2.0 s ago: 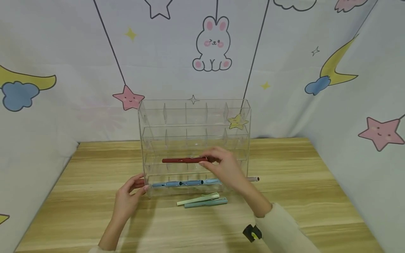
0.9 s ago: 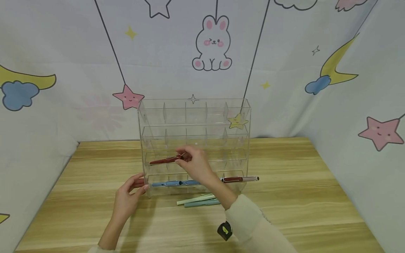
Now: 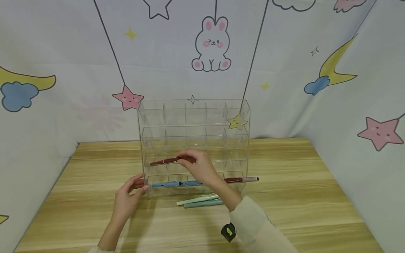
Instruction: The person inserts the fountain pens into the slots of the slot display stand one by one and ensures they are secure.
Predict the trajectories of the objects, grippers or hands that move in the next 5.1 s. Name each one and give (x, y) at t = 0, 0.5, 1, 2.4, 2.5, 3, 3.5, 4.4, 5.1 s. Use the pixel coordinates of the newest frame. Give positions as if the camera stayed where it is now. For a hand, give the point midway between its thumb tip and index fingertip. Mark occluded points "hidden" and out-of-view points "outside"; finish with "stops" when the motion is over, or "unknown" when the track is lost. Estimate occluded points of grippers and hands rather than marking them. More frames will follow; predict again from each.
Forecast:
teal fountain pen: (206, 203) (206, 203) (206, 203) (206, 203) (206, 203) (205, 210) (207, 213) (206, 214) (209, 166)
right hand: (175, 158) (183, 162) (196, 178) (216, 200) (217, 202) (216, 207) (218, 209) (217, 209) (224, 169)

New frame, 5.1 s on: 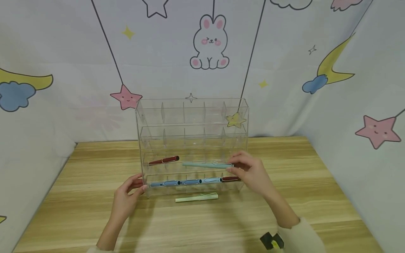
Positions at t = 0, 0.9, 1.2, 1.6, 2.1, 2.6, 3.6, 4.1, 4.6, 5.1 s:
teal fountain pen: (208, 165) (188, 159) (186, 160) stops
pale green fountain pen: (197, 198) (197, 198) (197, 198) (197, 198) (197, 198) (197, 198) (197, 198) (197, 198) (197, 198) (196, 207)
right hand: (222, 168) (197, 155) (193, 155) (192, 154) (194, 156) (194, 156) (199, 180) (203, 199) (206, 198) (205, 203)

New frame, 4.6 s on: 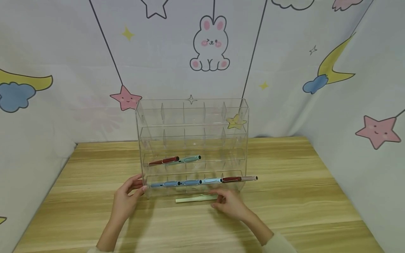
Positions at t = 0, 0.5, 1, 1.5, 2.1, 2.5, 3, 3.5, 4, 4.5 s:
pale green fountain pen: (197, 199) (196, 207) (196, 208) (197, 209) (197, 219) (206, 194) (225, 160) (209, 159) (204, 159) (203, 160)
right hand: (206, 198) (205, 203) (207, 204) (209, 208) (210, 212) (221, 190) (236, 163) (218, 159) (211, 157) (213, 154)

